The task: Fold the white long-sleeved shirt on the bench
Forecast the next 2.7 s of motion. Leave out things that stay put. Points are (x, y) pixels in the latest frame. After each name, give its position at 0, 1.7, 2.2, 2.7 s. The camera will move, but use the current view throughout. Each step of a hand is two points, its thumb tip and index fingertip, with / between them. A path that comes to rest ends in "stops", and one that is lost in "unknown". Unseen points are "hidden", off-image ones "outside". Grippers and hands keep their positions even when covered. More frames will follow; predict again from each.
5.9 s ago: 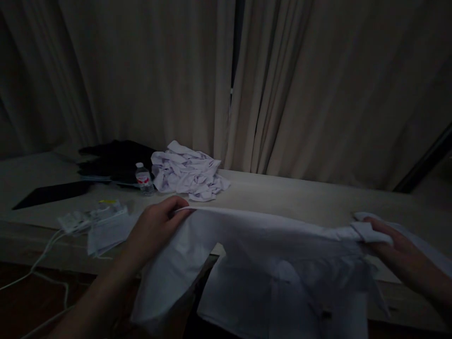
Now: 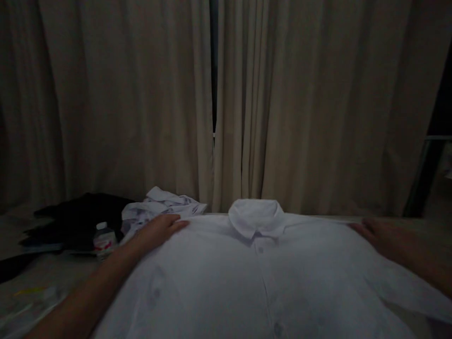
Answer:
white long-sleeved shirt: (261, 278) (253, 305) (254, 314) (254, 314)
left hand: (190, 220)/(182, 230) (190, 294)/(187, 298) unknown
right hand: (354, 225)/(364, 234) (260, 285)/(256, 280) outside/(210, 333) outside

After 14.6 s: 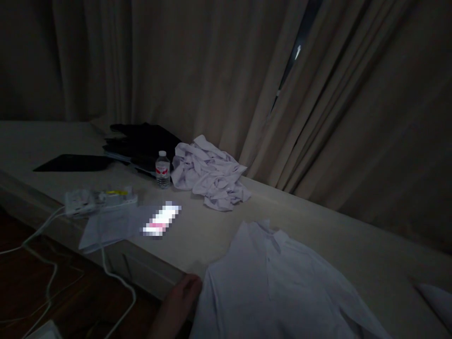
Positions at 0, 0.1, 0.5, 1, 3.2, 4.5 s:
white long-sleeved shirt: (275, 292) (274, 281) (267, 260) (260, 261) (274, 272) (274, 265)
left hand: (201, 280)/(203, 283) (203, 271)/(204, 270) (208, 266)/(208, 268) (204, 261)/(205, 266) (219, 249)/(216, 255) (271, 215)/(266, 215)

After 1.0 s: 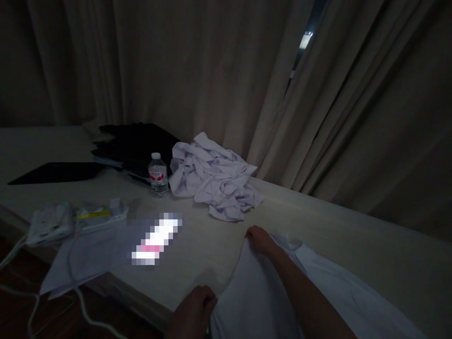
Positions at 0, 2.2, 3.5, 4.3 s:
white long-sleeved shirt: (290, 297) (310, 311) (305, 295) (302, 293)
left hand: (214, 300)/(215, 308) (234, 283)/(229, 288) (293, 225)/(286, 224) (290, 214)/(283, 217)
right hand: (251, 235)/(247, 236) (274, 257)/(278, 241) (314, 241)/(314, 236) (324, 227)/(322, 229)

